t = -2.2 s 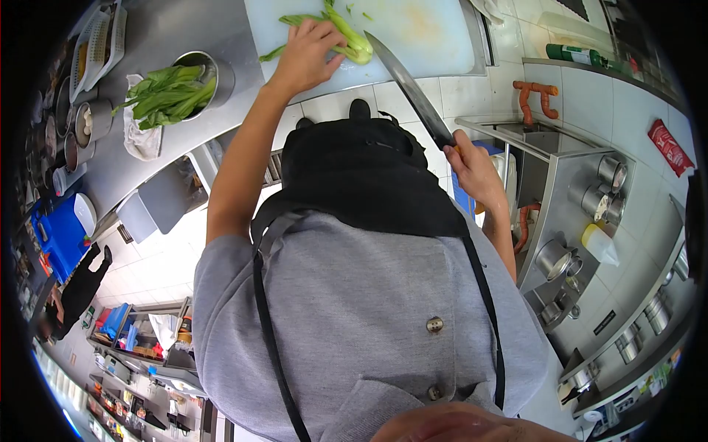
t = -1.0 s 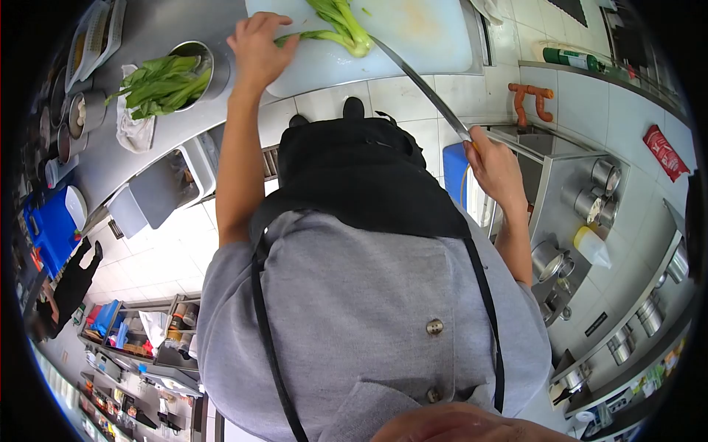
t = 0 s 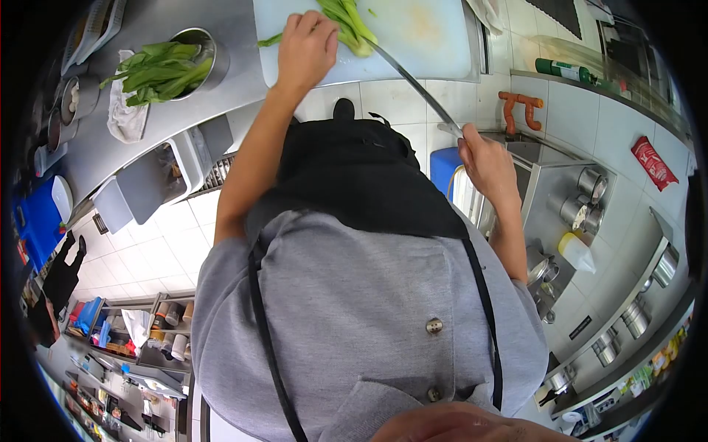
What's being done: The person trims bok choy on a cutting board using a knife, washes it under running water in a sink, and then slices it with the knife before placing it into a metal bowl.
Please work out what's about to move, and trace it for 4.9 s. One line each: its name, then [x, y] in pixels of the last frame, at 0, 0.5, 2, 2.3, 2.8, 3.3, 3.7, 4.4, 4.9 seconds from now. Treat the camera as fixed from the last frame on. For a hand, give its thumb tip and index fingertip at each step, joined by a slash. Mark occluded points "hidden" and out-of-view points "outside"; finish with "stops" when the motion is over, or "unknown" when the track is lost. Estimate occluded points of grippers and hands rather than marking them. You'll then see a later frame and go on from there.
large knife with orange handle: [426, 94] [455, 91] [450, 73] [446, 76] [443, 82] [453, 100] [458, 101] [453, 96] [455, 93]
bok choy head: [347, 24] outside [327, 42] [328, 59] [331, 60] [336, 53] [337, 51] [339, 57] [342, 54]
left hand: [331, 35]/[339, 29] outside [341, 59]/[339, 52] [312, 49]/[310, 38] [308, 35]/[309, 23] [365, 75]/[360, 61] [356, 69]/[358, 58] [351, 72]/[345, 49] [348, 75]/[342, 64]
right hand: [462, 143]/[470, 139] [473, 147]/[480, 148] [478, 121]/[487, 124] [474, 123]/[483, 125] [474, 131]/[482, 131] [493, 139]/[500, 135] [504, 137]/[511, 133] [507, 128]/[511, 123] [508, 124]/[510, 118]

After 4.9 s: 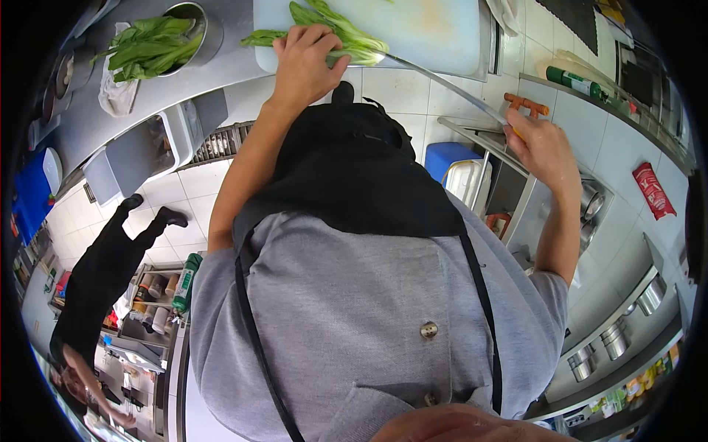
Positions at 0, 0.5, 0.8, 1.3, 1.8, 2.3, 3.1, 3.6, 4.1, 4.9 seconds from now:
large knife with orange handle: [457, 90] [456, 88] [455, 90] [450, 89] [439, 85] [418, 80] [325, 24] [423, 6] [430, 27] [413, 26]
bok choy head: [341, 36] [340, 36] [340, 37] [342, 37] [341, 37] [329, 33] [310, 34] [331, 26] [317, 26] [153, 36]
left hand: [344, 59]/[339, 47] [343, 60]/[337, 49] [343, 60]/[338, 47] [343, 60]/[337, 44] [342, 59]/[334, 35] [347, 72]/[352, 53] [337, 75]/[349, 57] [327, 63]/[340, 50] [335, 41]/[350, 27] [156, 19]/[159, 10]
right hand: [510, 130]/[513, 124] [511, 129]/[514, 122] [511, 132]/[512, 124] [501, 127]/[501, 116] [486, 122]/[487, 110] [461, 118]/[464, 109] [383, 53]/[385, 45] [440, 45]/[449, 48] [446, 78]/[454, 83] [434, 73]/[443, 83]

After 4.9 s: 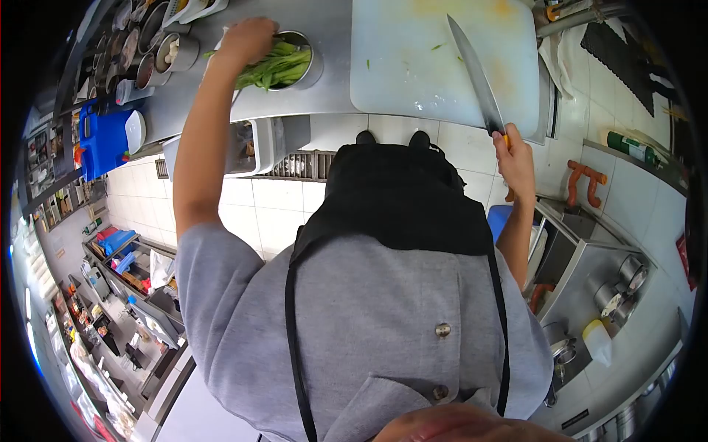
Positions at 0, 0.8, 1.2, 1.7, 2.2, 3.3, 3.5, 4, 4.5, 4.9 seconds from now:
large knife with orange handle: [481, 87] [481, 91] [482, 94] [482, 94] [501, 98] [471, 139] [463, 129] [478, 113] [510, 120] [505, 116]
bok choy head: hidden [240, 29] [256, 53] [245, 30] [413, 21] [417, 66] [416, 66] [420, 59] [419, 67] [253, 47]
left hand: [267, 38]/[270, 30] [233, 35]/[236, 32] [237, 67]/[245, 53] [249, 5]/outside [417, 50]/[436, 42] [428, 102]/[431, 89] [427, 103]/[431, 88] [415, 100]/[428, 85] [418, 81]/[429, 71] [267, 43]/[268, 33]
right hand: [496, 132]/[503, 143] [495, 138]/[502, 147] [494, 142]/[502, 150] [495, 144]/[503, 151] [506, 154]/[515, 160] [496, 194]/[503, 190] [489, 179]/[496, 177] [500, 166]/[508, 168] [516, 176]/[522, 182] [514, 167]/[520, 175]

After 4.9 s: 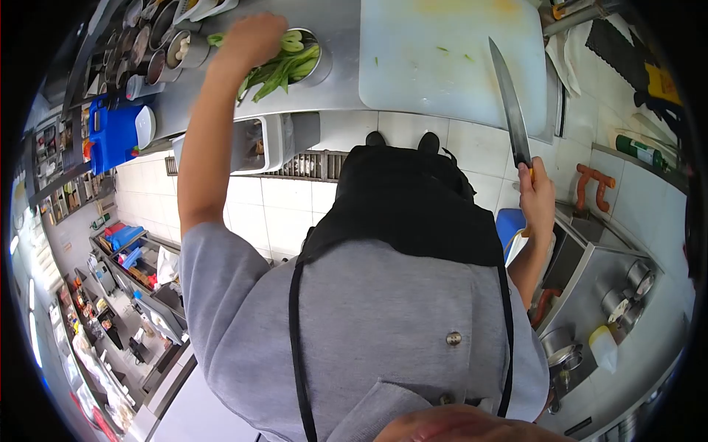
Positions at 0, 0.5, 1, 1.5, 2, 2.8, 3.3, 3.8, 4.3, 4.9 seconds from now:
large knife with orange handle: [513, 114] [500, 109] [498, 107] [504, 108] [510, 108] [492, 122] [489, 126] [483, 127] stops
bok choy head: [263, 43] [278, 62] hidden hidden hidden hidden hidden hidden hidden hidden
bok choy head: hidden hidden hidden [252, 62] [270, 48] [419, 52] [412, 58] [411, 59] [423, 53] [427, 54]
left hand: [277, 39]/[278, 30] [277, 49]/[258, 48] [295, 53]/[281, 58] [245, 48]/[250, 45] [278, 36]/[274, 34] [415, 82]/[432, 66] [424, 89]/[431, 73] [407, 69]/[402, 54] [418, 37]/[414, 11] [427, 45]/[415, 31]
right hand: [522, 164]/[529, 173] [513, 162]/[520, 169] [512, 157]/[519, 164] [515, 158]/[522, 165] [519, 161]/[526, 166] [505, 170]/[513, 175] [512, 176]/[522, 177] [510, 174]/[518, 173] [502, 176]/[511, 178] [498, 175]/[505, 183]

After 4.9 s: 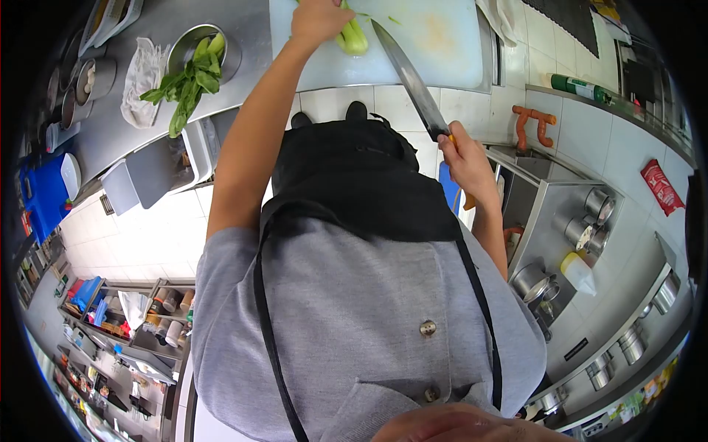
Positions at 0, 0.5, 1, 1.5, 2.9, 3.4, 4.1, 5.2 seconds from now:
large knife with orange handle: [416, 88] [407, 89] [410, 91] [420, 84] [410, 79] [405, 86] [402, 81] [437, 109]
bok choy head: [345, 22] [326, 20] [321, 21] [323, 20] [324, 21] [319, 21] [326, 25] [314, 21]
left hand: [345, 12]/[330, 0] [320, 17]/[318, 12] [315, 26]/[307, 27] [320, 30]/[313, 33] [339, 41]/[323, 20] [336, 44]/[321, 28] [335, 42]/[322, 16] [316, 36]/[296, 26]
right hand: [442, 135]/[450, 142] [437, 137]/[448, 139] [447, 139]/[455, 136] [464, 127]/[472, 123] [456, 119]/[462, 112] [449, 128]/[456, 124] [442, 121]/[449, 112] [476, 154]/[483, 151]

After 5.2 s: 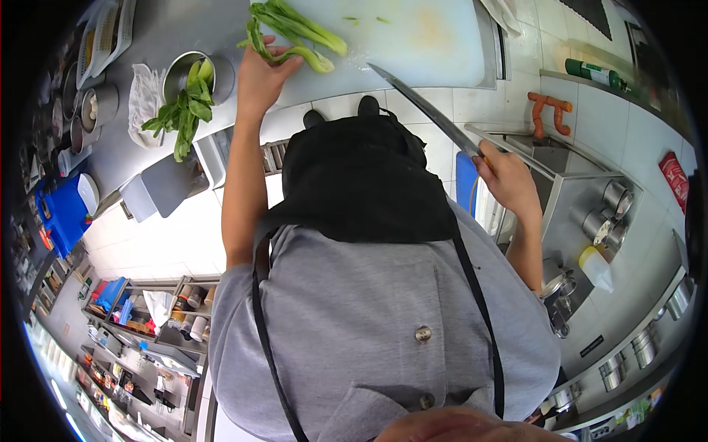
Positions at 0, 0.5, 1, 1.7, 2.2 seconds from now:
large knife with orange handle: [434, 114] [432, 117] [429, 112] [418, 96] [416, 93]
bok choy head: [295, 35] [300, 30] [192, 64] [172, 95] [172, 105]
left hand: [299, 52]/[279, 43] [319, 48]/[332, 34] [191, 20]/outside [184, 73]/[182, 69] [200, 91]/[191, 79]
right hand: [476, 160]/[483, 156] [465, 168]/[477, 169] [461, 167]/[473, 165] [452, 150]/[464, 144] [449, 147]/[462, 142]

